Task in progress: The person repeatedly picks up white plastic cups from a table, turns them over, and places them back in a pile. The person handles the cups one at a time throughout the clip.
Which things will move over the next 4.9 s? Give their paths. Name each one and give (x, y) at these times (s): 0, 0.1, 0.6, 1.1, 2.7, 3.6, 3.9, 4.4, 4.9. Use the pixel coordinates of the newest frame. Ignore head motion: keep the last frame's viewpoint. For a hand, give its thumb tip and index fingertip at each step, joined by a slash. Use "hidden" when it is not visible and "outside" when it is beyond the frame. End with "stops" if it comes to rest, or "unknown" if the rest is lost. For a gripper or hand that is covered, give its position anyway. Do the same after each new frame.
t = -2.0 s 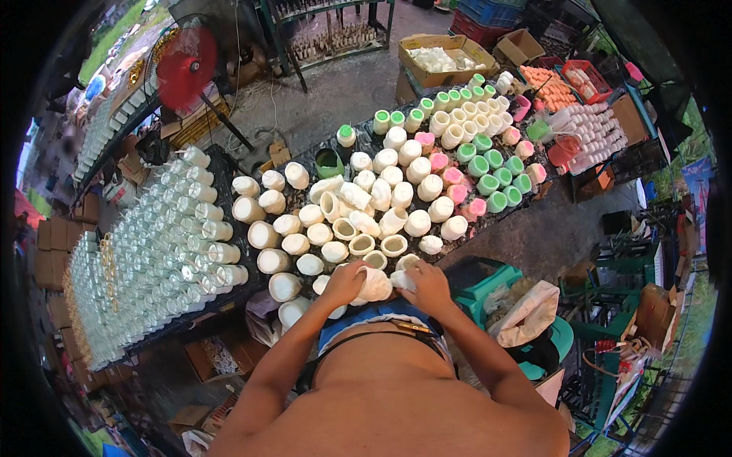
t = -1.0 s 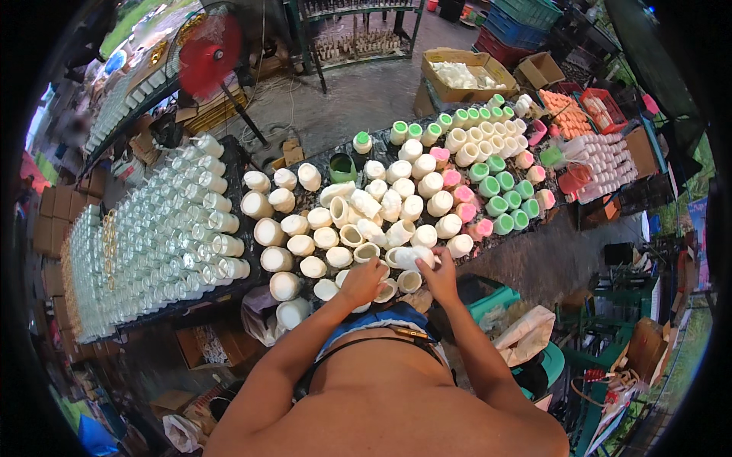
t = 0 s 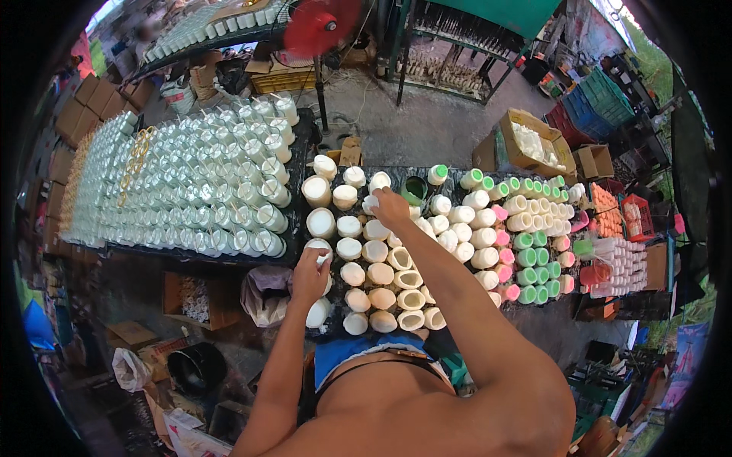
white cup-shaped mold: (380, 183) (380, 183) (378, 183) (381, 227) (406, 268) (418, 253) (417, 257) (408, 269) (421, 271)
left hand: (328, 261)/(326, 253) (329, 262)/(326, 255) (326, 269)/(325, 262) (384, 228)/(374, 216) (390, 240)/(399, 246) (394, 233)/(412, 234) (397, 231)/(416, 236) (394, 236)/(408, 244) (413, 241)/(415, 247)
right hand: (373, 209)/(375, 196) (372, 211)/(375, 199) (376, 189)/(386, 174) (387, 241)/(394, 215) (426, 275)/(417, 264) (447, 252)/(438, 247) (449, 256)/(439, 250) (441, 262)/(427, 258) (443, 254)/(430, 251)

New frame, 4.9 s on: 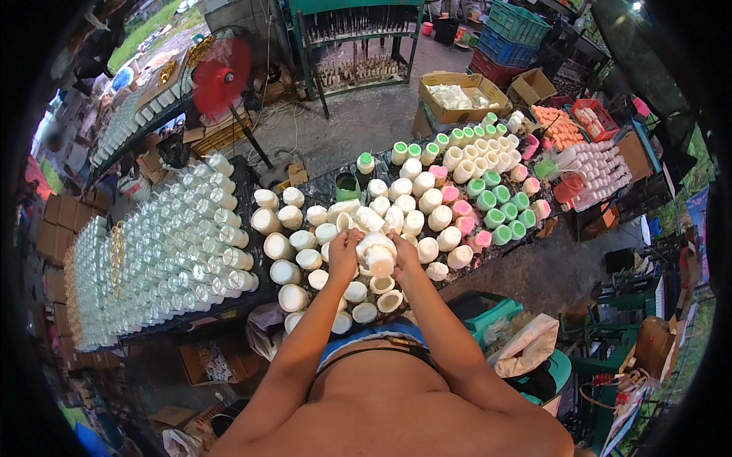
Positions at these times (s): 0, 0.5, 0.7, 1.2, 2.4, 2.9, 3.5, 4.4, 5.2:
white cup-shaped mold: (376, 254) (365, 231) (365, 230) (366, 241) (367, 243) (351, 241) (308, 269) (335, 252) (369, 240)
white molded candle: hidden hidden hidden (361, 259) (362, 266) (367, 267) (313, 181) (322, 195) (322, 195)
left hand: (354, 229)/(360, 235) (345, 226)/(355, 214) (344, 223)/(354, 210) (338, 234)/(358, 227) (342, 237)/(361, 231) (331, 232)/(336, 231) (291, 269)/(295, 262) (327, 248)/(320, 235) (370, 252)/(367, 232)
right hand: (392, 231)/(380, 233) (386, 219)/(378, 216) (384, 219)/(382, 206) (398, 214)/(376, 223) (391, 224)/(370, 224) (364, 242)/(348, 259) (310, 191)/(318, 173) (343, 229)/(337, 248) (377, 238)/(382, 228)

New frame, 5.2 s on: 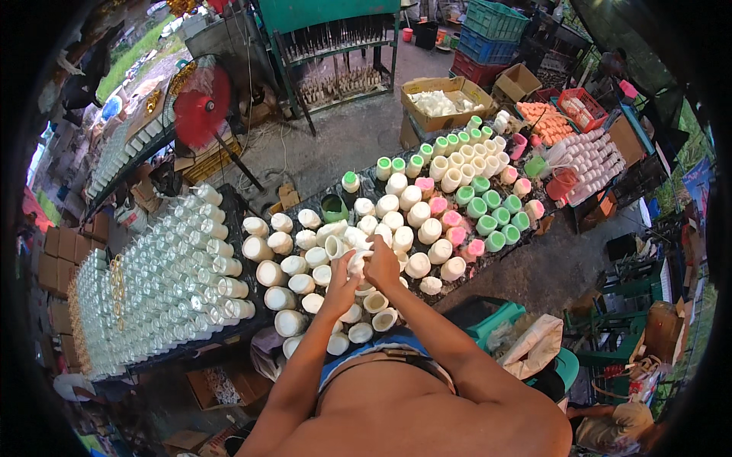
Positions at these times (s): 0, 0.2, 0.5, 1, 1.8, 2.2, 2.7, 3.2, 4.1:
white cup-shaped mold: (358, 262) (358, 264) (358, 269) (360, 260) (372, 183) (373, 189) stops
white cup-shaped mold: (387, 206) (387, 206) (387, 206) (387, 206) (387, 206) (387, 206) (386, 203) (370, 242) (370, 257)
left hand: (359, 274)/(354, 254) (355, 272)/(352, 255) (348, 267)/(356, 257) (354, 264)/(354, 251) (316, 308)/(308, 300) (315, 313)/(307, 306) (327, 298)/(321, 289) (357, 239)/(355, 233) (352, 251)/(364, 245)
right hand: (366, 258)/(370, 248) (365, 265)/(365, 248) (365, 280)/(368, 273) (366, 271)/(374, 269) (379, 177)/(383, 176) (383, 199)/(392, 191) (383, 212)/(389, 193) (365, 254)/(377, 229) (386, 244)/(374, 242)

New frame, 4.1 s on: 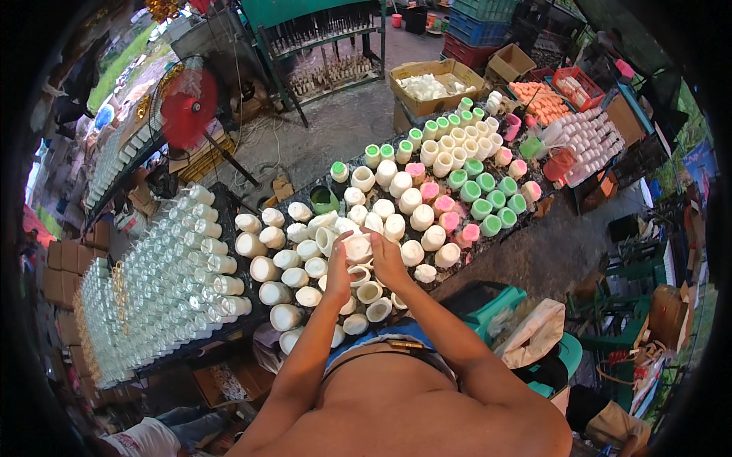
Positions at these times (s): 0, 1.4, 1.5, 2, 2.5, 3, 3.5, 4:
white cup-shaped mold: (357, 248) (358, 268) (360, 264) (352, 265) (347, 263) (305, 258) (307, 270) (334, 256)
white molded candle: hidden (363, 292) (367, 287) (360, 281) (367, 287) (390, 202) (377, 196) (377, 194)
left hand: (340, 242)/(352, 236) (345, 238)/(367, 243) (342, 240)/(363, 243) (340, 257)/(343, 249) (334, 246)/(351, 248) (287, 251)/(301, 245) (283, 273)/(306, 262) (330, 260)/(327, 246)
right hand: (373, 234)/(362, 232) (366, 219)/(359, 232) (367, 221)/(360, 232) (355, 260)/(348, 273) (364, 283)/(358, 273) (388, 203)/(397, 204) (381, 196)/(382, 186) (351, 249)/(350, 268)

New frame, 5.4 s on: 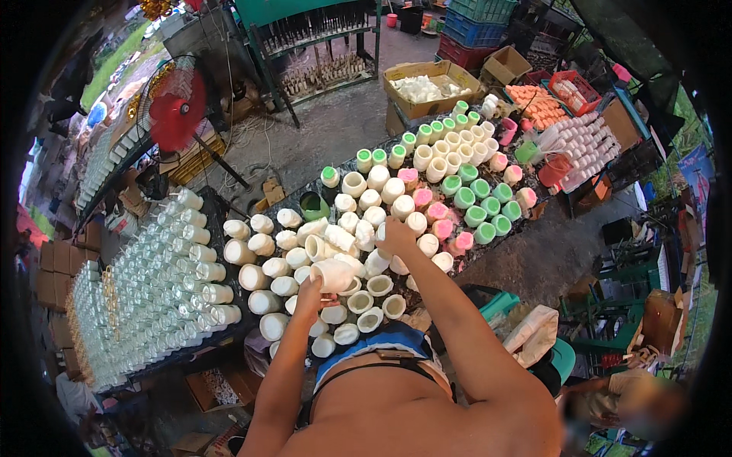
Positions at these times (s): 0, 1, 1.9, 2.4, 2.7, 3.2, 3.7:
white cup-shaped mold: (383, 233) (397, 232) (329, 259) (330, 273) (340, 269) (341, 260) (336, 265)
left hand: (318, 277)/(325, 275) (382, 232)/(381, 228) (316, 250)/(325, 243) (317, 254)/(330, 249) (319, 253)/(335, 245) (321, 255)/(335, 244) (312, 252)/(326, 245)
right hand: (380, 243)/(390, 222) (393, 250)/(401, 217) (336, 251)/(327, 240) (341, 258)/(331, 249) (354, 248)/(340, 246) (354, 253)/(348, 238) (359, 263)/(351, 248)

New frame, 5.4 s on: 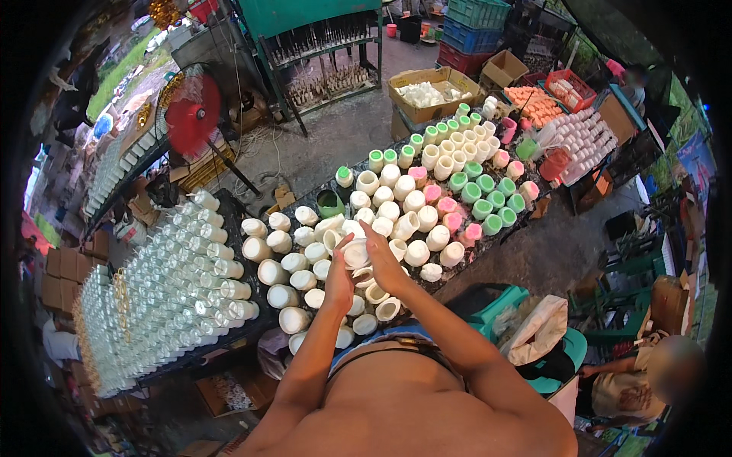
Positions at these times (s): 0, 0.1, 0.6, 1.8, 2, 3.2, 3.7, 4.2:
white cup-shaped mold: (356, 252) (351, 257) (350, 258) (351, 273) (334, 267) (404, 224) (356, 233) (331, 276)
white molded candle: hidden hidden hidden (353, 299) (345, 290) (433, 263) (414, 222) (400, 227)
left hand: (333, 247)/(351, 236) (326, 249)/(346, 239) (324, 249)/(344, 243) (349, 271)/(347, 255) (330, 262)/(324, 254) (400, 232)/(402, 228) (355, 240)/(347, 234) (317, 267)/(318, 274)
right hand: (365, 245)/(364, 226) (367, 245)/(362, 229) (374, 242)/(367, 238) (360, 243)/(350, 248) (331, 274)/(332, 280) (428, 267)/(432, 258) (413, 232)/(424, 222) (395, 233)/(402, 224)

